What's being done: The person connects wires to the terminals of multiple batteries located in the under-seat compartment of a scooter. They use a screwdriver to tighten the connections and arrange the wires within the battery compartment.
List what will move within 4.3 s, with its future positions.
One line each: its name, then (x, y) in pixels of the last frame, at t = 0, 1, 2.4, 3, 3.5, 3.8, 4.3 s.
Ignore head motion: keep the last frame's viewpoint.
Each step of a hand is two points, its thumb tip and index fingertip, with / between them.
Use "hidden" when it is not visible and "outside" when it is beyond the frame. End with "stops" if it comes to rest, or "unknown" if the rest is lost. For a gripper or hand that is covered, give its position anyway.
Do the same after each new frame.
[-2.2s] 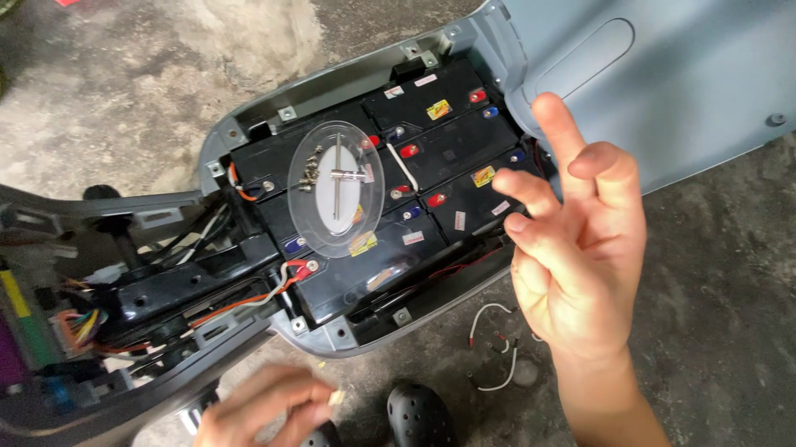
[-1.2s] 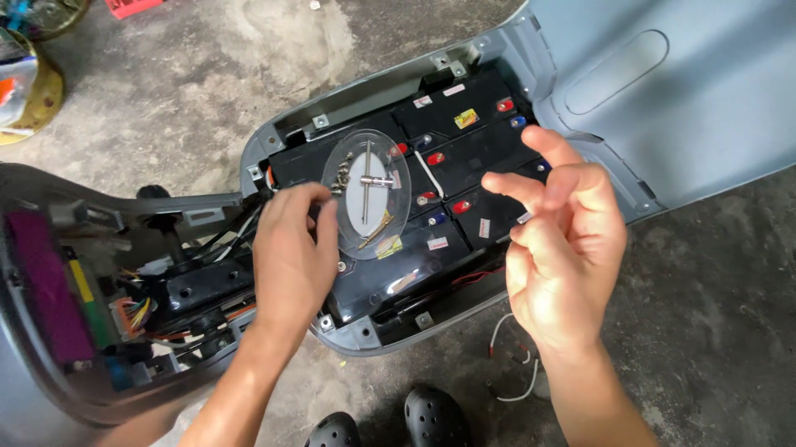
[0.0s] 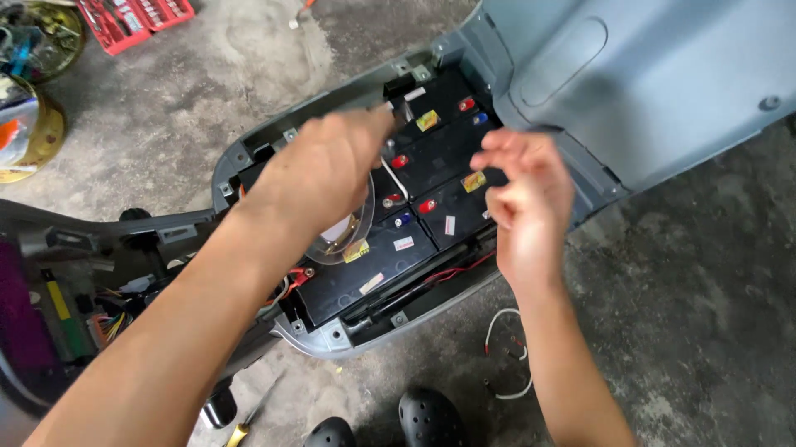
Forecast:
T-handle socket wrench: (391, 112) (389, 199) (389, 189) (391, 187) (395, 189) stops
left hand: (363, 162)/(374, 116) (368, 194)/(388, 191) (395, 200)/(356, 197) (400, 198)/(358, 194) (406, 195)/(357, 200) stops
right hand: (508, 176)/(519, 156) (396, 221)/(407, 213) (417, 188)/(420, 186) (379, 303)/(376, 289) (370, 305)/(370, 290) (366, 297)/(378, 271) (360, 297)/(376, 271)

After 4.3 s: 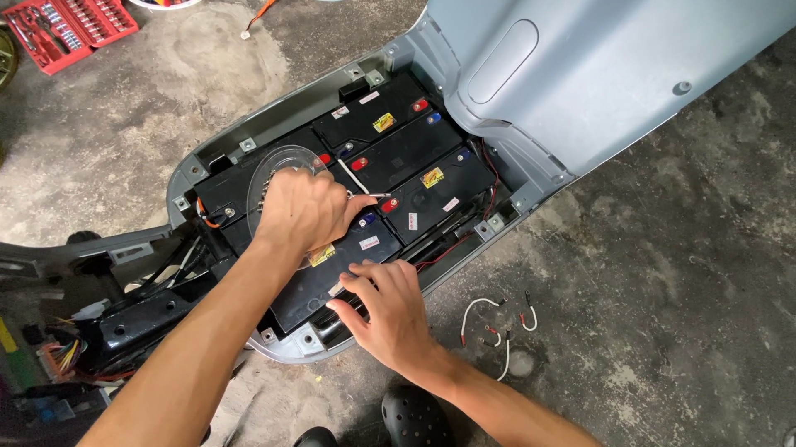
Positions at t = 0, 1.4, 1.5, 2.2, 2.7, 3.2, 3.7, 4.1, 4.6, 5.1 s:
T-handle socket wrench: (364, 195) (337, 125) (330, 124) (341, 182) (342, 212) (365, 194) (308, 124) (296, 119) (310, 122) (316, 172)
left hand: (371, 203)/(323, 212) (341, 144)/(316, 154) (334, 143)/(311, 153) (333, 185)/(330, 171) (341, 197)/(356, 191) (356, 209)/(337, 198) (321, 142)/(291, 149) (308, 136)/(283, 138) (311, 139)/(289, 135) (316, 174)/(281, 172)
right hand: (331, 304)/(345, 277) (349, 209)/(359, 203) (345, 208)/(356, 205) (359, 211)/(360, 199) (371, 238)/(376, 218) (380, 219)/(387, 186) (344, 211)/(356, 207) (350, 208)/(354, 198) (348, 211)/(349, 203) (355, 209)/(353, 201)

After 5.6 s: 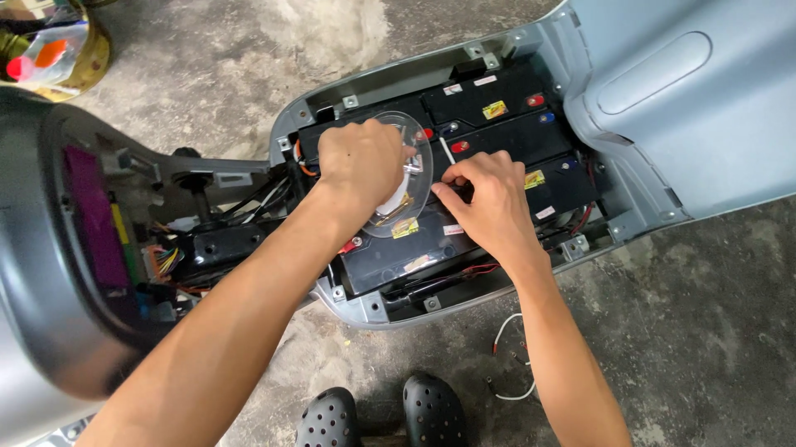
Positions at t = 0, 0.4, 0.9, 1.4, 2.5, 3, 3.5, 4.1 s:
T-handle socket wrench: (409, 165) (393, 166) stops
yellow and black screwdriver: (240, 391) (240, 391) (240, 391) hidden (461, 62) (488, 57) outside outside
left hand: (408, 156)/(383, 161) (342, 368)/(329, 365) (233, 417)/(227, 389) unknown
right hand: (436, 189)/(449, 185) (439, 181)/(443, 175) (475, 170)/(476, 156) (470, 170)/(485, 129) (461, 115)/(466, 106) (462, 108)/(460, 105) (459, 103)/(458, 97) (469, 107)/(465, 97)

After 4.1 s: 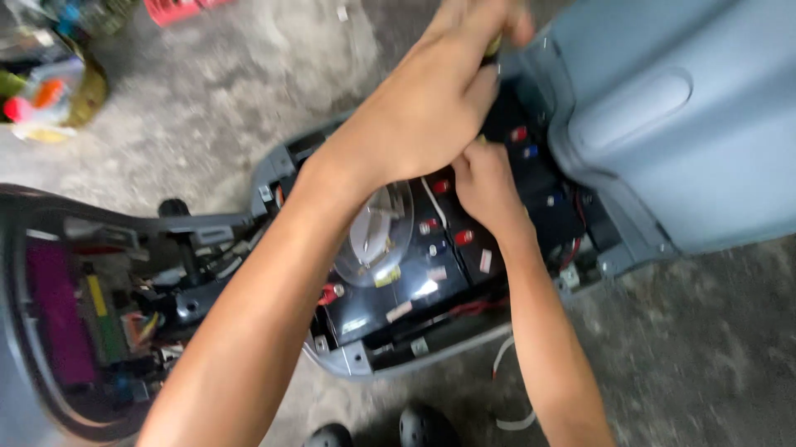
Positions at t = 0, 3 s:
yellow and black screwdriver: (490, 52) (438, 123)
left hand: (498, 55)/(494, 22) (492, 82)/(436, 54)
right hand: (452, 148)/(448, 139) (444, 175)/(449, 167)

